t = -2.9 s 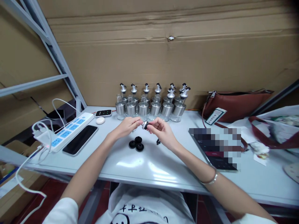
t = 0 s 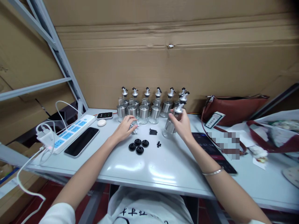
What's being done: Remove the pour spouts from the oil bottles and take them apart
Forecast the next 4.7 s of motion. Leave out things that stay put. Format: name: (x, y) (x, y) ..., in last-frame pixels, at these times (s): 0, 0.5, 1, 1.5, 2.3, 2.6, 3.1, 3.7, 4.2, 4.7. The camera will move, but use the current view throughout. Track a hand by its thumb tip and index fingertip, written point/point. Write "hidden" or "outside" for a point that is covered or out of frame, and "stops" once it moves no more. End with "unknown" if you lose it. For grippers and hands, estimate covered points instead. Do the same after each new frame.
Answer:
glass oil bottle with steel sleeve: (171, 126) (170, 131) (166, 131) (168, 134) (168, 125) (171, 126) (167, 116) stops
silver pour spout: (179, 109) (173, 116) (153, 126) (148, 131) (143, 125) (140, 125) (139, 126) stops
round black stopper: (140, 150) (140, 150) (140, 150) (140, 150) (140, 150) (140, 150) (140, 150) (140, 150) (159, 148) (141, 149)
left hand: (137, 125)/(138, 121) (141, 128)/(143, 119) (148, 135)/(150, 124) (148, 132)/(143, 134) (141, 128)/(139, 129) (140, 126)/(136, 128) (139, 125)/(135, 128) (136, 123)/(133, 126) (137, 124)/(133, 127) (138, 124)/(134, 128)
right hand: (169, 114)/(173, 111) (167, 120)/(167, 118) (150, 132)/(151, 122) (146, 136)/(147, 130) (159, 121)/(164, 110) (173, 115)/(175, 106) (169, 120)/(165, 112) (164, 128)/(160, 122) (158, 151)/(155, 149) (145, 152)/(143, 153)

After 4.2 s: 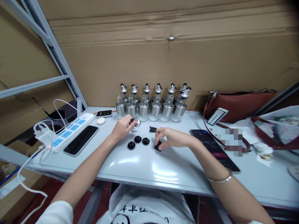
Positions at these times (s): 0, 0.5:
round black stopper: (158, 147) (140, 148)
right hand: (157, 150)/(154, 147) (145, 150)/(142, 151)

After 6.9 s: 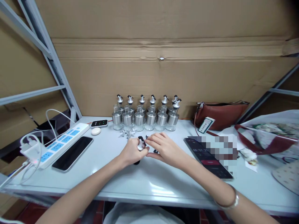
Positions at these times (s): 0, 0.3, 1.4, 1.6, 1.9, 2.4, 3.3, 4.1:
silver pour spout: (142, 145) (143, 144) (134, 139) (138, 140) (145, 145) (146, 141) (145, 145) (142, 143)
left hand: (146, 147)/(141, 151) (147, 150)/(145, 147) (143, 142)/(137, 134) (144, 143)/(139, 138) (145, 147)/(143, 145) (144, 140)/(146, 140) (146, 143)/(145, 145) (142, 140)/(143, 141)
right hand: (146, 154)/(144, 142) (147, 151)/(143, 138) (153, 139)/(152, 142) (150, 139)/(146, 140) (148, 142)/(144, 147) (150, 142)/(151, 140) (152, 135)/(157, 140) (157, 146)/(159, 151)

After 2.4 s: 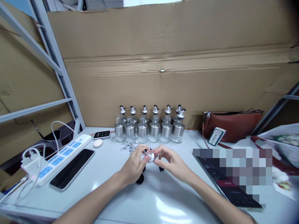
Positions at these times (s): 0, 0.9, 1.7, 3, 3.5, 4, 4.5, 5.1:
silver pour spout: (150, 156) (148, 161) (146, 158) (148, 159) (146, 158) (146, 162) (143, 160) (127, 146)
round black stopper: hidden hidden hidden (150, 156) (149, 156) (151, 164) (146, 161) (153, 177)
left hand: (147, 155)/(149, 154) (149, 159)/(148, 160) (145, 155)/(146, 155) (147, 154)/(141, 158) (145, 154)/(140, 158) (145, 158)/(138, 163) (145, 149)/(134, 159) (126, 142)/(124, 147)
right hand: (154, 158)/(155, 155) (156, 149)/(161, 154) (162, 161)/(165, 167) (150, 157)/(155, 160) (150, 159)/(151, 159) (149, 169)/(154, 174) (150, 164)/(150, 169) (156, 180)/(151, 180)

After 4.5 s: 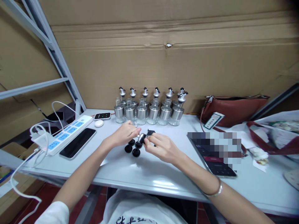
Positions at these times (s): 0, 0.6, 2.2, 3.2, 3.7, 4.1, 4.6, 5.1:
glass oil bottle with steel sleeve: (176, 114) (176, 114) (176, 114) (176, 114) (176, 114) (176, 114) (176, 117) (170, 129)
silver pour spout: (141, 138) (126, 126) hidden hidden hidden hidden hidden hidden
silver pour spout: (182, 98) (182, 98) (182, 98) (182, 98) (182, 98) (182, 98) (177, 106) (153, 128)
round black stopper: (144, 139) (148, 152) (142, 150) stops
left hand: (142, 129)/(133, 137) (125, 123)/(123, 128) unknown
right hand: (147, 141)/(146, 145) (151, 154)/(146, 154) unknown

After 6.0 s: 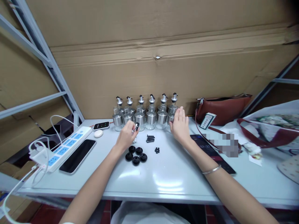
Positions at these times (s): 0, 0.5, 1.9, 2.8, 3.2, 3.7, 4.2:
silver pour spout: (136, 128) (141, 134) (144, 132) (146, 137) (148, 137) (147, 137) (145, 137)
left hand: (138, 128)/(135, 132) (145, 134)/(140, 134) (145, 134)/(146, 132) (151, 139)/(147, 140) (151, 139)/(149, 140) (149, 137)/(145, 137) (148, 137)/(145, 137)
right hand: (171, 121)/(178, 109) (150, 133)/(151, 126) (155, 131)/(153, 134) (150, 137)/(150, 141) (150, 135)/(153, 142) (151, 133)/(155, 139) (159, 144)/(157, 146)

